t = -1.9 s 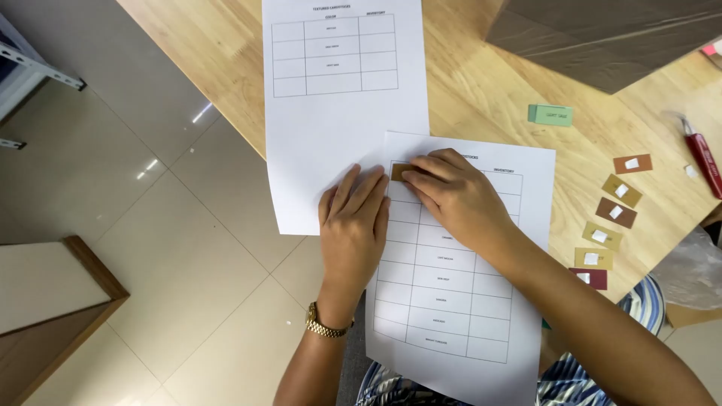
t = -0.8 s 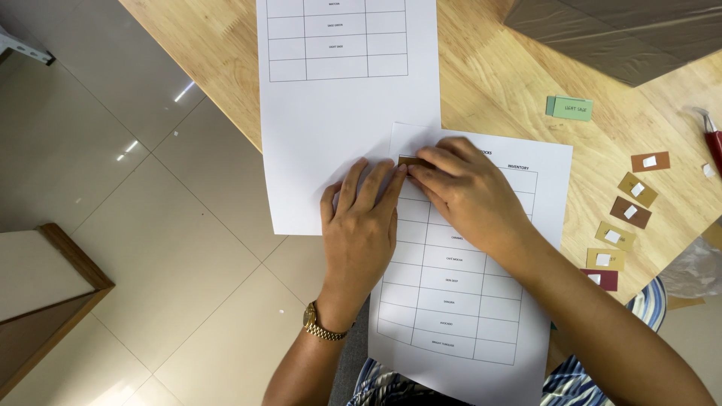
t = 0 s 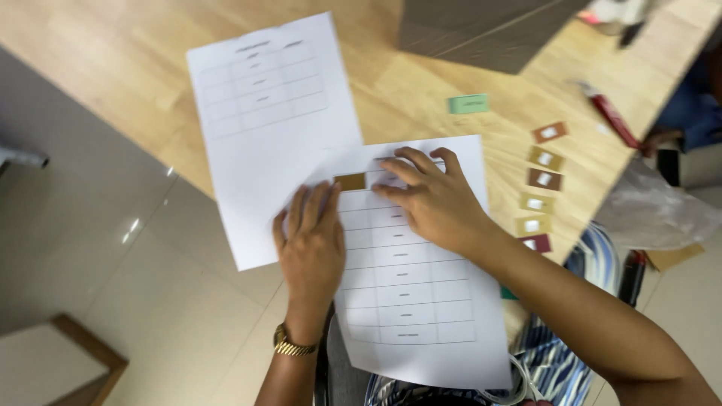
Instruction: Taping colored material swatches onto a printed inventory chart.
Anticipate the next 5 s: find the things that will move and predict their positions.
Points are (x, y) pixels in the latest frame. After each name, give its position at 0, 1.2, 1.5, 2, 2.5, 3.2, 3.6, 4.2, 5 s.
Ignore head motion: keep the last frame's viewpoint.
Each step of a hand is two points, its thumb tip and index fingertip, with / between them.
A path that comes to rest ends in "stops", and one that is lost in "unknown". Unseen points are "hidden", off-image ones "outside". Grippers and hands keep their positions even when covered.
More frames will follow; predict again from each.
rust orange swatch: (549, 132) (669, 212) (590, 314) (607, 325) (630, 340) (671, 348) (672, 347) (672, 346) (558, 311)
left hand: (332, 215)/(339, 187) (462, 273)/(469, 250) (565, 311)/(568, 306) (588, 327)/(596, 336) (634, 353)/(628, 341) (697, 374)/(674, 352) (687, 368)/(675, 356) (691, 373)/(664, 356) (547, 322)/(552, 338)
right hand: (407, 195)/(378, 194) (687, 230)/(699, 229) (666, 353)/(664, 345) (662, 346)/(654, 337) (643, 350)/(649, 335) (678, 359)/(687, 347) (688, 356)/(687, 349) (682, 355)/(682, 354) (644, 136)/(625, 128)

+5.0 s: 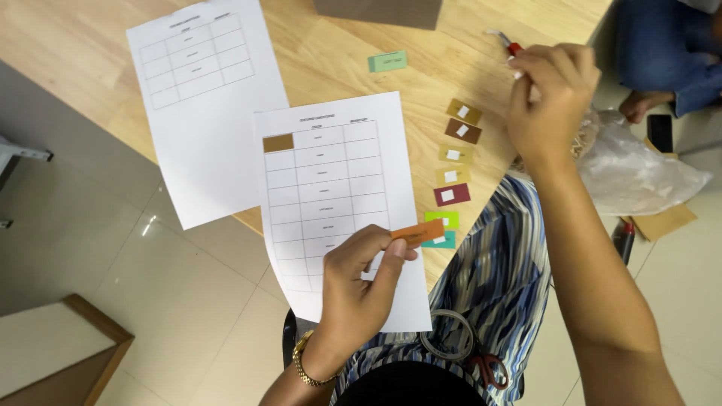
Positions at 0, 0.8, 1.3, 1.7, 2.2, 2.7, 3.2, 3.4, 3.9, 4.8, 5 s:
rust orange swatch: (417, 233) (317, 186) (275, 160) (273, 161) (272, 161) (273, 160) (276, 159) (283, 160) stops
mustard ochre swatch: (464, 112) (464, 112) (464, 112) (464, 112) (464, 112) (464, 112) (464, 112) (464, 112) (476, 112) (497, 114) (527, 138)
left hand: (398, 240)/(413, 259) (284, 207)/(277, 178) (258, 184)/(259, 171) (262, 187)/(260, 169) (263, 188)/(259, 169) (264, 187)/(260, 168) (262, 188)/(263, 164) (260, 190)/(263, 163) (263, 195)/(261, 165) (320, 215)/(307, 185) (357, 237)/(356, 214)
right hand: (531, 74)/(511, 66) (314, 194)/(305, 185) (278, 162)/(269, 159) (276, 163)/(268, 160) (275, 163)/(264, 159) (277, 162)/(266, 161) (281, 166)/(269, 162) (281, 169)/(279, 163) (421, 125)/(398, 110) (504, 114)/(552, 120) (532, 144)/(539, 153)

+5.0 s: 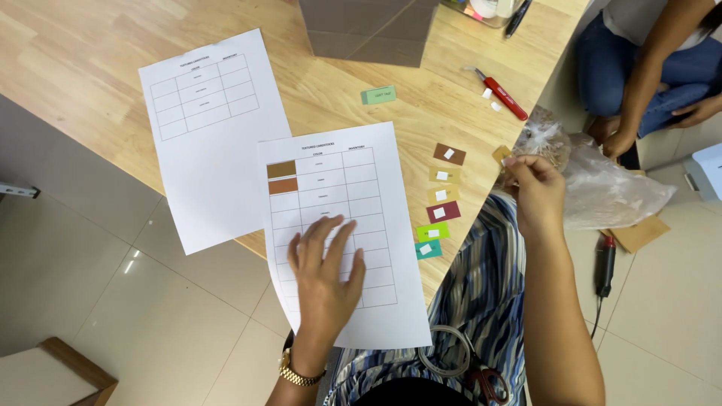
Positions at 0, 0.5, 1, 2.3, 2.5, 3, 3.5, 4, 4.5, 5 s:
mustard ochre swatch: (503, 156) (484, 281) (501, 274) (485, 268) (485, 265) (489, 271) (489, 271) (479, 263) (400, 235) (386, 245)
left hand: (356, 248)/(354, 226) (487, 285)/(476, 280) (499, 282)/(496, 279) (484, 281)/(484, 272) (482, 279)/(485, 272) (485, 283)/(488, 275) (487, 282)/(489, 276) (473, 271)/(473, 270) (384, 243)/(392, 246) (370, 246)/(382, 248)
right hand: (507, 160)/(514, 168) (493, 279)/(485, 288) (516, 264)/(507, 279) (491, 270)/(489, 267) (496, 267)/(489, 266) (495, 273)/(493, 272) (503, 273)/(494, 271) (491, 260)/(492, 268) (501, 134)/(477, 121) (383, 256)/(393, 246)

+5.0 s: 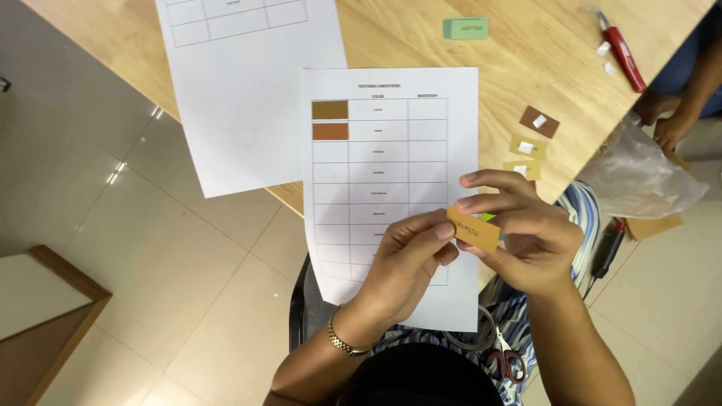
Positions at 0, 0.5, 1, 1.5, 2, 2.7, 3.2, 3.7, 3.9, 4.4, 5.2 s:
mustard ochre swatch: (474, 230) (367, 162) (324, 149) (324, 150) (324, 150) (333, 152) stops
dark brown swatch: (539, 122) (539, 122) (539, 122) (539, 122) (539, 122) (539, 122) (555, 118) (590, 159) (558, 246) (576, 282) (579, 281)
left hand: (449, 227)/(468, 232) (323, 191)/(320, 170) (311, 179)/(306, 158) (312, 180)/(306, 157) (311, 182)/(308, 155) (315, 187)/(315, 156) (309, 184)/(318, 167) (413, 219)/(417, 179) (547, 283)/(558, 242) (581, 302)/(591, 282) (582, 298)/(596, 282)
right hand: (468, 243)/(484, 233) (374, 172)/(368, 156) (335, 157)/(325, 148) (335, 157)/(322, 149) (335, 155)/(324, 149) (354, 162)/(351, 151) (580, 136)/(564, 118) (592, 165)/(609, 156) (544, 258)/(575, 238) (587, 291)/(611, 284) (598, 285)/(601, 283)

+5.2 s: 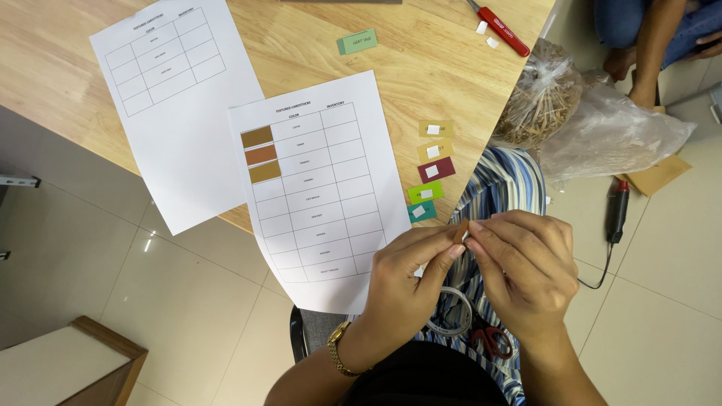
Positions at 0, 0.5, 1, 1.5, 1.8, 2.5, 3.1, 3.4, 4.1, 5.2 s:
dark brown swatch: (464, 233) (465, 229) (460, 222) (454, 223) (460, 233) (462, 240) (457, 226) (457, 225) (444, 212) (367, 220)
white tape backing scrap: hidden hidden hidden hidden hidden hidden hidden hidden (451, 214) (464, 62)
left hand: (457, 246)/(468, 230) (458, 245)/(467, 224) (455, 238)/(468, 223) (448, 235)/(460, 229) (453, 236)/(469, 230) (450, 245)/(455, 247) (455, 240)/(463, 228) (456, 241)/(460, 236) (436, 226)/(440, 230) (353, 220)/(361, 240)
right hand: (472, 232)/(472, 229) (470, 228)/(470, 226) (472, 226)/(467, 222) (464, 228)/(466, 224) (471, 243)/(476, 235) (477, 244)/(477, 254) (464, 231)/(466, 227) (467, 230)/(466, 227) (452, 215)/(453, 221) (347, 223)/(363, 217)

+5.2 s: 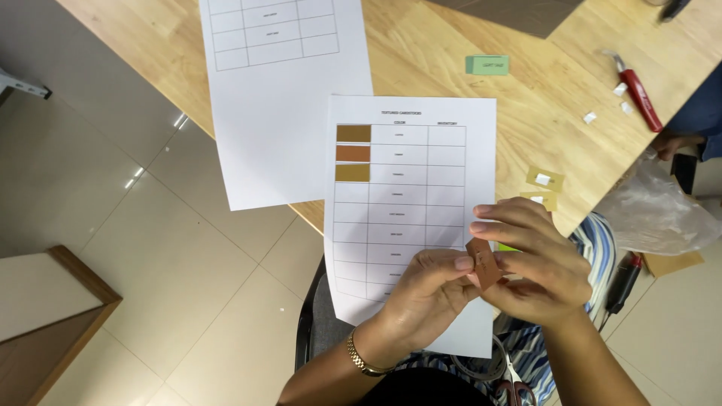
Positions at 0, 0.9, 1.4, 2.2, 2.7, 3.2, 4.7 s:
dark brown swatch: (484, 264) (344, 190) (342, 189) (343, 186) (356, 192) stops
light tan swatch: (545, 179) (545, 179) (545, 179) (545, 179) (545, 179) (581, 174) (628, 320)
left hand: (472, 261)/(481, 286) (327, 209)/(328, 196) (329, 207)/(328, 195) (331, 209)/(338, 192) (328, 215)/(342, 195) (333, 215)/(344, 198) (644, 339)/(639, 248)
right hand: (467, 263)/(494, 264) (347, 192)/(339, 185) (345, 192)/(339, 187) (345, 193)/(339, 187) (386, 199)/(382, 194) (595, 188)/(595, 173) (648, 326)/(656, 323)

